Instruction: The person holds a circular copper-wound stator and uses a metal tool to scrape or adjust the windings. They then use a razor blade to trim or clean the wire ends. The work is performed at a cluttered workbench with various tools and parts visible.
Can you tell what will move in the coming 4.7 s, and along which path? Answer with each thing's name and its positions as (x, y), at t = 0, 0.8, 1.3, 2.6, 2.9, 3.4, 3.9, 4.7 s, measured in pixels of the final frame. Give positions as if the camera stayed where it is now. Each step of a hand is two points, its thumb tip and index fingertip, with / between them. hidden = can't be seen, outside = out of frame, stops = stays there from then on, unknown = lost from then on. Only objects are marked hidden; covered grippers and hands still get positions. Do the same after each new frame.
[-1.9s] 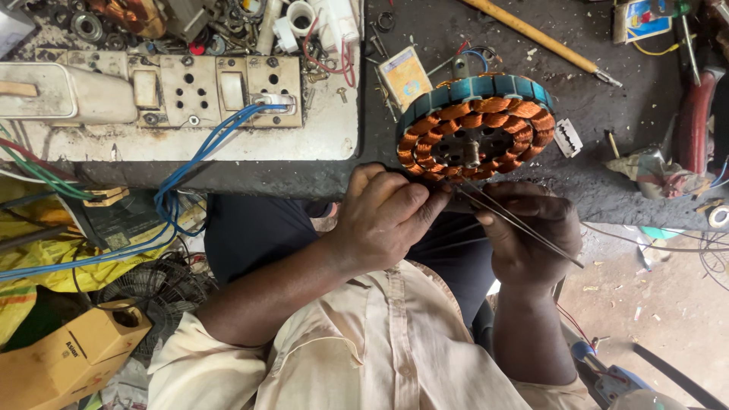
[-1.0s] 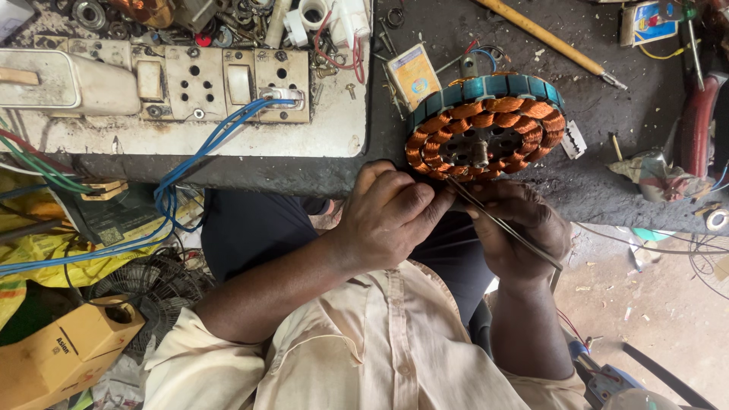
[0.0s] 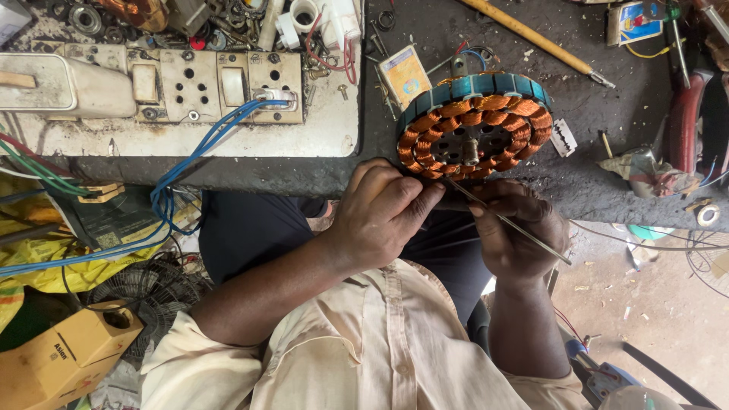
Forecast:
left hand: (438, 197)/(428, 185) (439, 195)/(431, 177) (444, 199)/(443, 183) stops
right hand: (476, 205)/(496, 207) (468, 205)/(487, 206) (465, 203)/(485, 204) (463, 204)/(488, 210) stops

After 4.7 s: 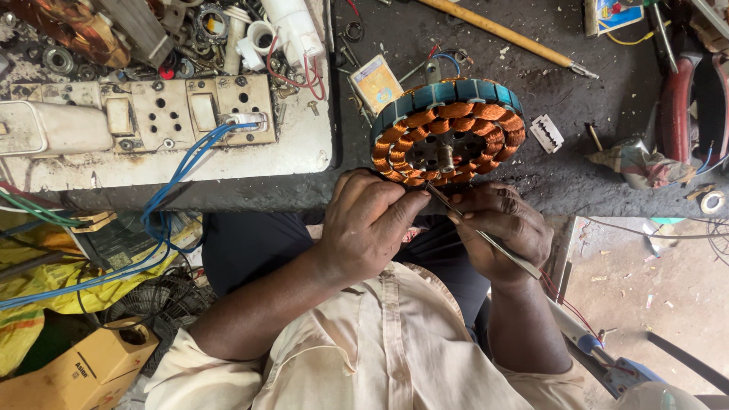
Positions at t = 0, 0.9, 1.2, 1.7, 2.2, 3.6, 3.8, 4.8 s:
long metal tweezers: (483, 231) (484, 231) (483, 232) (504, 248) (483, 238) (445, 230) (450, 230) (471, 217)
left hand: (420, 210)/(425, 191) (421, 210)/(426, 191) (420, 217)/(428, 193) (423, 214)/(429, 199) (420, 226)/(428, 202) (416, 228)/(420, 211) stops
right hand: (445, 215)/(469, 218) (446, 213)/(469, 218) (443, 215)/(467, 218) (463, 226)/(490, 228) (448, 212)/(473, 192) (430, 206)/(413, 193) (432, 206)/(419, 195) (454, 203)/(449, 183)

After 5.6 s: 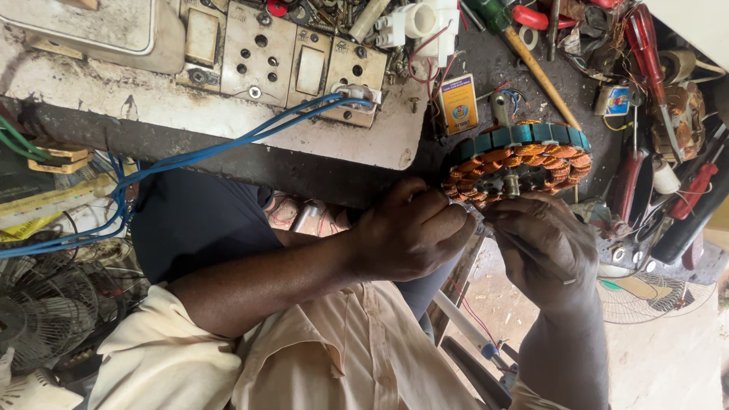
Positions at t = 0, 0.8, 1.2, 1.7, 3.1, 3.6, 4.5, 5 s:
long metal tweezers: (524, 245) (534, 244) (544, 259) (515, 251) (518, 247) (519, 250) (530, 252) (529, 256)
right hand: (491, 219)/(508, 217) (495, 223)/(530, 221) (503, 231)/(534, 231) (484, 222)/(510, 219) (484, 219)/(503, 224) (483, 220)/(505, 231) (490, 223)/(514, 228) (490, 226)/(513, 231)

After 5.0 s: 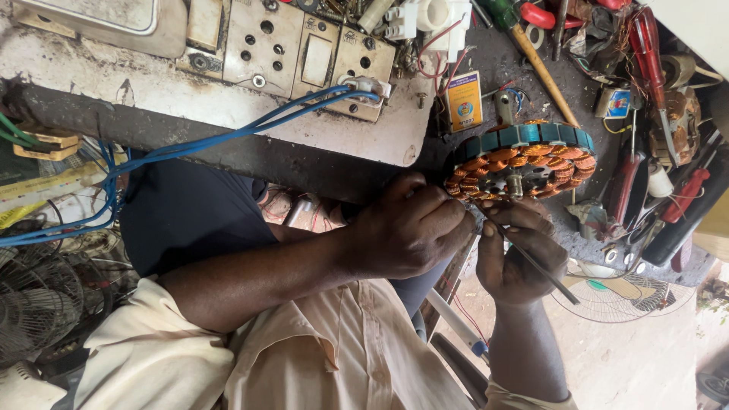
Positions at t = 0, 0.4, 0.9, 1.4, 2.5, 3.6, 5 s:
long metal tweezers: (527, 256) (533, 255) (530, 243) (486, 260) (478, 249) (472, 243) (455, 251)
left hand: (460, 233)/(462, 221) (456, 234)/(461, 219) (456, 231)/(451, 226) (450, 243)/(446, 234) (451, 241)/(458, 224) (456, 236)/(449, 222) (444, 233)/(463, 210)
right hand: (489, 226)/(512, 231) (495, 224)/(528, 234) (530, 248)/(530, 238) (483, 232)/(476, 211) (481, 228)/(474, 203) (474, 216)/(474, 197) (461, 211)/(472, 206)

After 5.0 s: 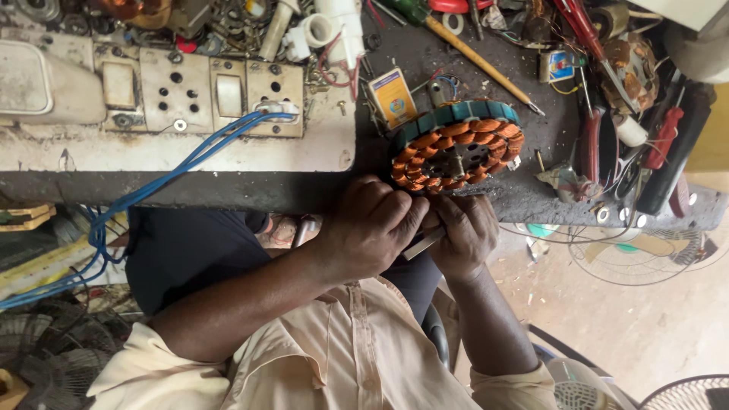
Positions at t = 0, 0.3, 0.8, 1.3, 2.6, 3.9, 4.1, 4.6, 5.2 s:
long metal tweezers: (431, 239) (427, 241) (429, 242) (542, 264) (499, 213) (493, 211) (494, 216) (491, 223) (521, 242)
left hand: (413, 224)/(425, 198) (412, 218)/(427, 194) (417, 205)/(430, 184) (415, 204)/(427, 189) (417, 203)/(429, 192) (422, 204)/(432, 191) (424, 207)/(431, 194) (424, 217)/(433, 193) (418, 217)/(431, 194)
right hand: (429, 199)/(435, 192) (422, 205)/(434, 193) (425, 210)/(429, 195) (538, 257)/(504, 228) (464, 215)/(496, 195) (453, 200)/(472, 192) (452, 201)/(475, 195) (449, 205)/(470, 206) (488, 229)/(521, 223)

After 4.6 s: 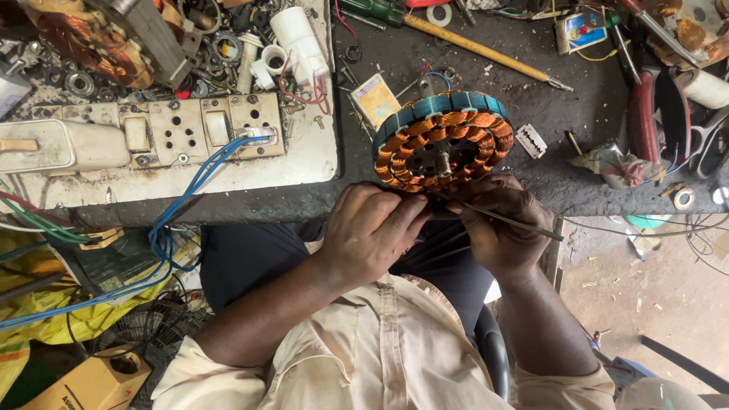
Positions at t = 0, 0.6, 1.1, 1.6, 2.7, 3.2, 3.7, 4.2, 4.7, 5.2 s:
copper-wound stator with teal rim: (443, 143) (443, 143) (448, 135) (434, 150) (440, 146) (444, 139) (450, 141) (452, 128) stops
long metal tweezers: (506, 220) (548, 238) (538, 229) (510, 210) (501, 245) (503, 217) (497, 191) (503, 182) (504, 182) (489, 191)
left hand: (423, 221)/(422, 196) (420, 220)/(425, 197) (435, 137)/(421, 66) (451, 182)/(425, 96) (484, 117)/(451, 80) (486, 94)/(456, 80) (512, 124)/(508, 114) (480, 170)/(488, 163) (487, 149)/(481, 151) (478, 156)/(483, 153)
right hand: (458, 204)/(478, 204) (507, 226)/(545, 216) (499, 226)/(512, 195) (493, 221)/(496, 197) (500, 264)/(511, 237) (515, 232)/(520, 204) (505, 205)/(512, 179) (512, 195)/(524, 173) (513, 199)/(524, 173) (497, 204)/(503, 183)

